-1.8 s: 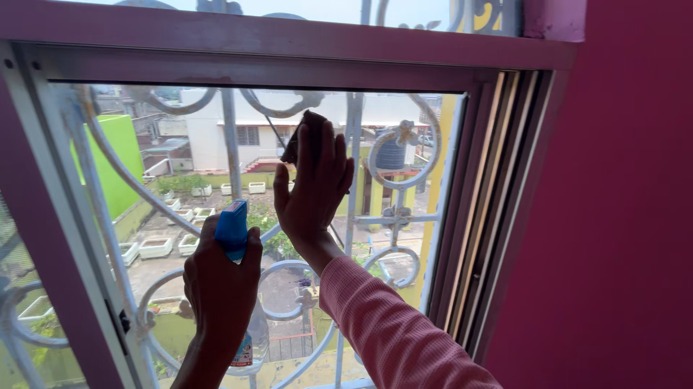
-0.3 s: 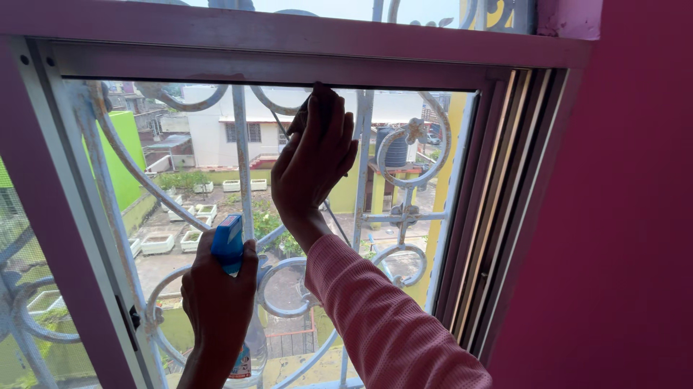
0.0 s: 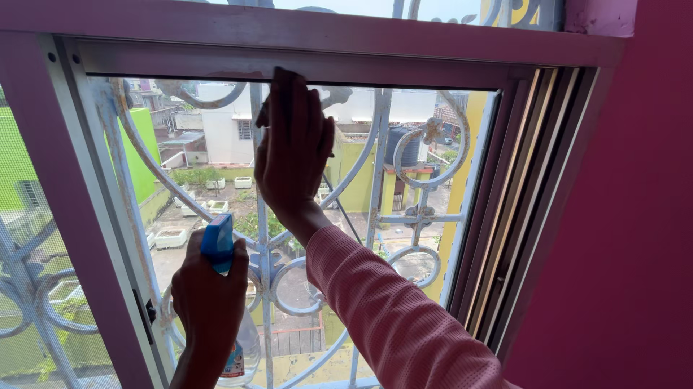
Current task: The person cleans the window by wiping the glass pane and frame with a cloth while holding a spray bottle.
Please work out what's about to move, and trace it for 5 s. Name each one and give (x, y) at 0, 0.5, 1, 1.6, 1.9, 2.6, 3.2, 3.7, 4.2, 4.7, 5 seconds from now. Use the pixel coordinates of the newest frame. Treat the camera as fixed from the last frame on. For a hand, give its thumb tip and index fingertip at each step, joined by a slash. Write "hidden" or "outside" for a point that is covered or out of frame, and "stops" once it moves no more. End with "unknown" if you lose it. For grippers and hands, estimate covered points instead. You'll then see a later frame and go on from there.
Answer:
clear spray bottle with blue trigger head: (221, 261) (237, 257) (300, 241) (345, 230) (364, 234) (381, 247) (356, 236) (295, 237) (221, 237) (167, 251) (150, 274)
dark brown cloth: (281, 102) (243, 168) (352, 130) (447, 115) (458, 122) (432, 169) (450, 114) (381, 98) (265, 99) (188, 115) (166, 189)
left hand: (241, 242)/(216, 236) (259, 238)/(230, 228) (319, 223)/(298, 214) (364, 214)/(345, 209) (383, 218)/(363, 211) (400, 230)/(379, 222) (375, 220)/(356, 214) (316, 217)/(296, 211) (247, 218)/(221, 207) (194, 232)/(171, 225) (176, 251)/(149, 244)
right hand: (271, 130)/(281, 89) (263, 189)/(232, 169) (361, 153)/(343, 122) (445, 140)/(448, 103) (453, 150)/(464, 111) (427, 195)/(435, 161) (437, 144)/(455, 103) (363, 131)/(390, 84) (258, 139)/(264, 89) (197, 155)/(177, 105) (171, 221)/(152, 178)

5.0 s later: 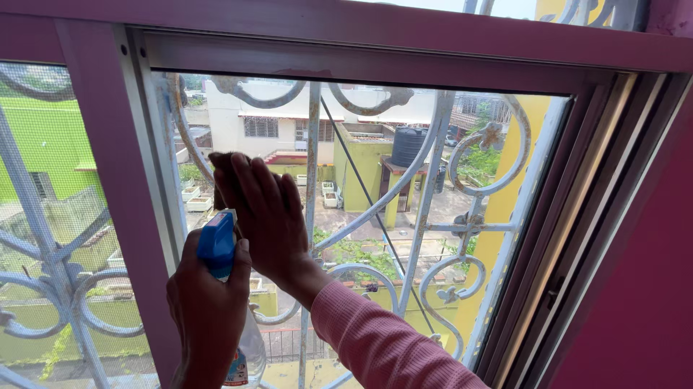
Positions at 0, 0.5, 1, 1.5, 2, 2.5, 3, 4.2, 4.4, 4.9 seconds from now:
clear spray bottle with blue trigger head: (220, 265) (229, 278) (298, 251) (377, 233) (401, 239) (422, 248) (408, 254) (217, 272) (196, 272) (157, 293)
dark brown cloth: (232, 182) (245, 229) (341, 146) (456, 106) (510, 105) (521, 141) (476, 203) (276, 104) (238, 119) (187, 225)
left hand: (245, 243)/(216, 235) (252, 256)/(227, 251) (319, 233)/(297, 225) (397, 217)/(375, 210) (422, 222)/(399, 217) (442, 232)/(422, 224) (429, 239)/(409, 231) (240, 250)/(215, 243) (222, 251)/(195, 243) (184, 268)/(157, 259)
right hand: (234, 214)/(222, 170) (248, 248)/(242, 227) (348, 173)/(334, 134) (452, 140)/(457, 92) (506, 137)/(524, 88) (517, 172)/(537, 127) (472, 226)/(484, 193) (276, 143)/(271, 93) (248, 155)/(228, 107) (195, 251)/(173, 221)

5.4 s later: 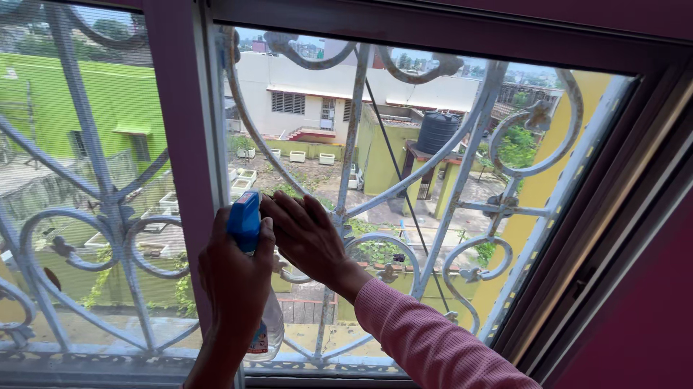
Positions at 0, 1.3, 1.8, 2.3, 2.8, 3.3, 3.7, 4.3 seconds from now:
clear spray bottle with blue trigger head: (247, 241) (470, 230) (493, 225) (460, 210) (404, 197) (326, 213) (259, 231) (258, 250)
dark brown cloth: (275, 213) (556, 111) (561, 121) (567, 119) (536, 118) (397, 100) (263, 154) (262, 147)
left hand: (270, 218)/(246, 214) (493, 217)/(472, 207) (514, 213)/(494, 202) (484, 196)/(462, 191) (427, 183)/(408, 175) (350, 195)/(326, 190) (284, 211)/(260, 201) (284, 230)/(254, 221)
right hand: (275, 229)/(265, 213) (549, 137)/(566, 98) (553, 149)/(572, 109) (553, 152)/(577, 108) (523, 152)/(551, 109) (392, 135)/(405, 86) (270, 178)/(261, 139) (274, 175)/(255, 134)

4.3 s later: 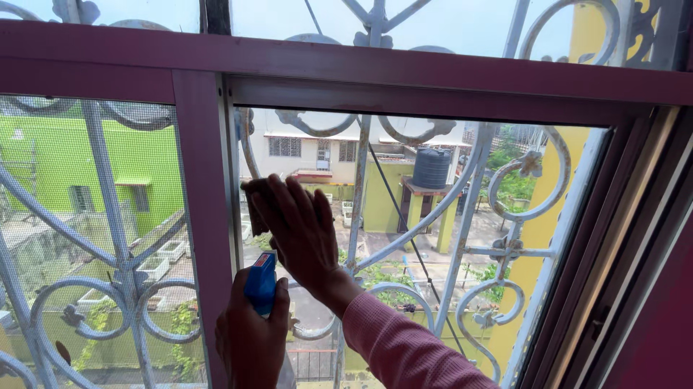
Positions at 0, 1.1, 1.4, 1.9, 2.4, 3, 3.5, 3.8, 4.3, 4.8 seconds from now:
clear spray bottle with blue trigger head: (261, 301) (416, 269) (437, 258) (460, 239) (463, 236) (455, 236) (453, 239) (458, 237) (461, 234) (461, 241)
dark brown cloth: (263, 205) (513, 138) (548, 143) (539, 157) (532, 170) (526, 173) (549, 141) (542, 150) (536, 203) (560, 141)
left hand: (285, 281)/(257, 273) (436, 256)/(415, 248) (457, 243)/(436, 234) (482, 226)/(461, 217) (483, 222)/(463, 213) (476, 222)/(455, 216) (474, 224)/(455, 216) (480, 224)/(461, 216) (483, 220)/(462, 209) (482, 227)/(461, 216)
right hand: (275, 230)/(257, 195) (510, 166)/(523, 123) (546, 171)/(567, 129) (537, 184)/(555, 144) (525, 203)/(548, 161) (520, 201)/(544, 160) (534, 172)/(567, 133) (534, 173)/(546, 142) (506, 227)/(539, 197) (524, 168)/(558, 134)

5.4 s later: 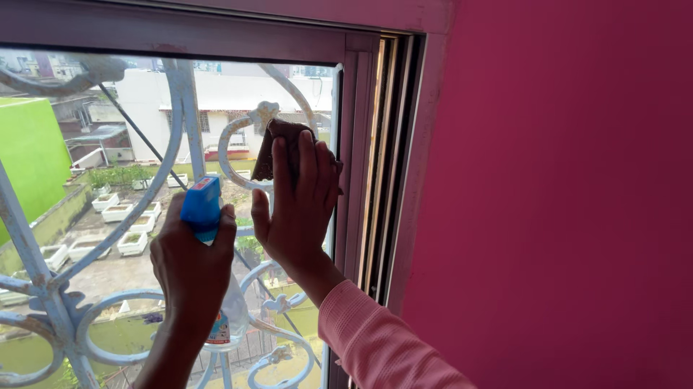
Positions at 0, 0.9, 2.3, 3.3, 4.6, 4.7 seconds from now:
clear spray bottle with blue trigger head: (205, 228) (185, 237) (120, 251) (72, 263) outside outside
dark brown cloth: (286, 152) (255, 189) (178, 124) (133, 195) (22, 86) (16, 90)
left hand: (229, 208)/(208, 199) (214, 218)/(193, 214) (147, 226)/(126, 227) (106, 237)/(78, 231) (14, 236)/outside (1, 240)/outside
right hand: (258, 186)/(280, 142) (234, 221)/(246, 177) (159, 164)/(167, 113) (105, 231)/(115, 180) outside outside

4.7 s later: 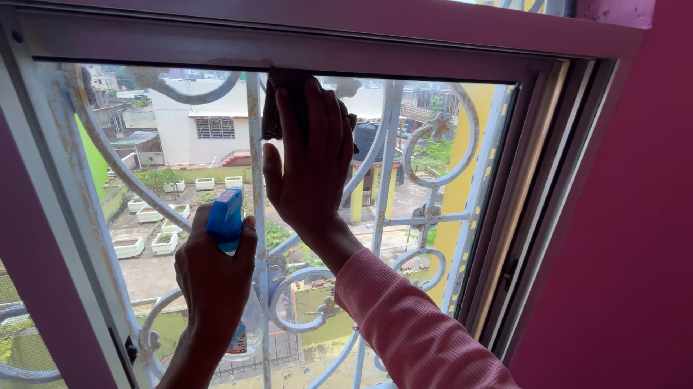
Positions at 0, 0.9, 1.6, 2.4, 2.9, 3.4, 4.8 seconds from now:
clear spray bottle with blue trigger head: (227, 239) (180, 237) (160, 248) (166, 254) (122, 248) (101, 257) (115, 269)
dark brown cloth: (295, 105) (251, 118) (217, 106) (204, 131) (193, 208) (121, 146) (200, 119)
left hand: (251, 221)/(230, 214) (208, 219)/(184, 210) (189, 228)/(166, 220) (197, 231)/(167, 225) (152, 221)/(121, 211) (134, 229)/(105, 217) (146, 246)/(115, 236)
right hand: (269, 142)/(285, 95) (228, 158)/(237, 104) (199, 149)/(198, 97) (197, 169)/(185, 121) (159, 244)/(155, 205) (117, 178)/(94, 130) (192, 150)/(165, 113)

